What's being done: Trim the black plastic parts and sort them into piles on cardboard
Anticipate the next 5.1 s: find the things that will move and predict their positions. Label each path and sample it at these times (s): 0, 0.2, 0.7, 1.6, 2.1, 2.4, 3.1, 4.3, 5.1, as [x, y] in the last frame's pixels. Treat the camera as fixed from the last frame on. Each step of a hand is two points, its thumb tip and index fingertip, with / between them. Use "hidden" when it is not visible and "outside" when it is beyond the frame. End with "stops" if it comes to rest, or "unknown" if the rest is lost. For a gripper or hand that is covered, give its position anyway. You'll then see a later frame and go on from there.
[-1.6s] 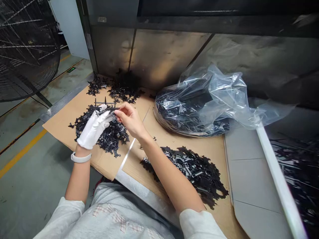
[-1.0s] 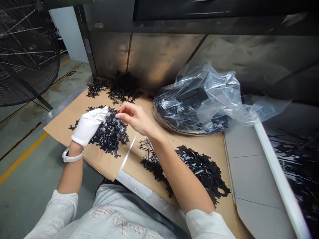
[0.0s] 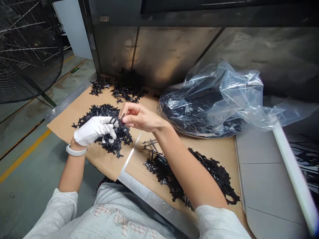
black plastic sprue with parts: [118, 121] [118, 119] [106, 123] [107, 118] [119, 130] [156, 142] [151, 141] hidden hidden
black plastic sprue with parts: hidden hidden hidden hidden hidden hidden hidden outside [270, 187]
left hand: [119, 125]/[114, 130] [119, 122]/[114, 127] [110, 123]/[106, 128] [102, 104]/[105, 109] [128, 119]/[125, 125] [158, 140]/[154, 142] unknown
right hand: [119, 122]/[125, 118] [122, 120]/[126, 117] [128, 130]/[131, 130] [112, 119]/[113, 129] [123, 134]/[123, 118] [154, 147]/[153, 155] [151, 148]/[150, 144] outside outside/[279, 191]

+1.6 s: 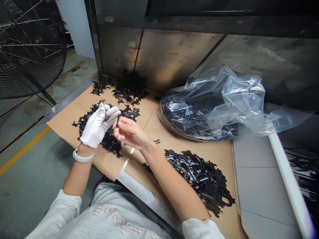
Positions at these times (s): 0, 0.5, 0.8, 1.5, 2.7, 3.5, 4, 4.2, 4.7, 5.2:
black plastic sprue with parts: [110, 117] [121, 129] [157, 142] [151, 142] hidden hidden hidden hidden hidden hidden
black plastic sprue with parts: hidden hidden hidden hidden outside [270, 190] [182, 171] [167, 159] [161, 157] [149, 128]
left hand: [105, 103]/[108, 108] [132, 119]/[128, 125] [159, 141]/[155, 143] unknown
right hand: [115, 118]/[115, 128] [124, 134]/[125, 118] [155, 148]/[153, 156] [151, 149]/[151, 145] outside outside/[278, 194] [189, 177]/[181, 189] [181, 167]/[176, 181] [157, 154]/[152, 163] [154, 129]/[146, 135]

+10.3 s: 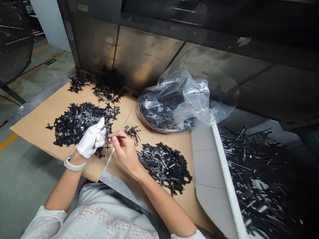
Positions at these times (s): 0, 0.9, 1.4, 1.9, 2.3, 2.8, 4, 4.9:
black plastic sprue with parts: [108, 136] [132, 133] hidden hidden hidden hidden hidden hidden
black plastic sprue with parts: hidden hidden [119, 87] [127, 64] [104, 109] [108, 118] [107, 126] [133, 131]
left hand: [108, 117]/[102, 130] [82, 105]/[79, 113] [75, 111]/[78, 112] [66, 108]/[69, 110] [95, 102]/[98, 107] [103, 109]/[102, 116] [103, 113]/[105, 115] [81, 104]/[76, 111]
right hand: [112, 137]/[107, 140] [138, 132]/[139, 136] [117, 88]/[119, 84] [122, 73]/[120, 72] [104, 124]/[94, 125] [103, 124]/[112, 136] [107, 125]/[109, 132] [139, 128]/[139, 130]

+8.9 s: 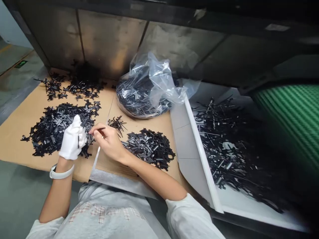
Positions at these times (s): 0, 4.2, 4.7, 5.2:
metal utility knife: hidden [204, 237] [127, 178] [119, 174]
right hand: [94, 129]/[89, 134] [195, 232]/[185, 220] [125, 182]/[117, 184] [117, 178]/[112, 182]

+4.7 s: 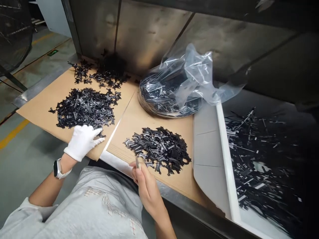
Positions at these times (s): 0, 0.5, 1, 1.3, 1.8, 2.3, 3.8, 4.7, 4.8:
metal utility knife: [138, 165] [131, 160] [138, 178] [132, 166] [141, 158] [144, 181] [182, 181] [189, 174] [189, 172]
small black plastic part: hidden hidden [106, 127] [117, 131] [130, 149] [135, 169] [146, 170] [153, 175] [153, 174]
left hand: [102, 137]/[98, 131] [100, 133]/[97, 133] [105, 130]/[100, 130] [121, 126]/[115, 128] [130, 141]/[129, 146] [142, 155]/[134, 168] [159, 156]/[143, 171] [164, 168]/[158, 176] [164, 168]/[154, 175]
right hand: [136, 168]/[127, 170] [129, 162]/[122, 166] [138, 170]/[129, 171] [131, 158]/[122, 156] [136, 154]/[127, 152] [145, 181]/[140, 156] [170, 183]/[154, 153] [164, 170]/[151, 168] [163, 170]/[155, 169]

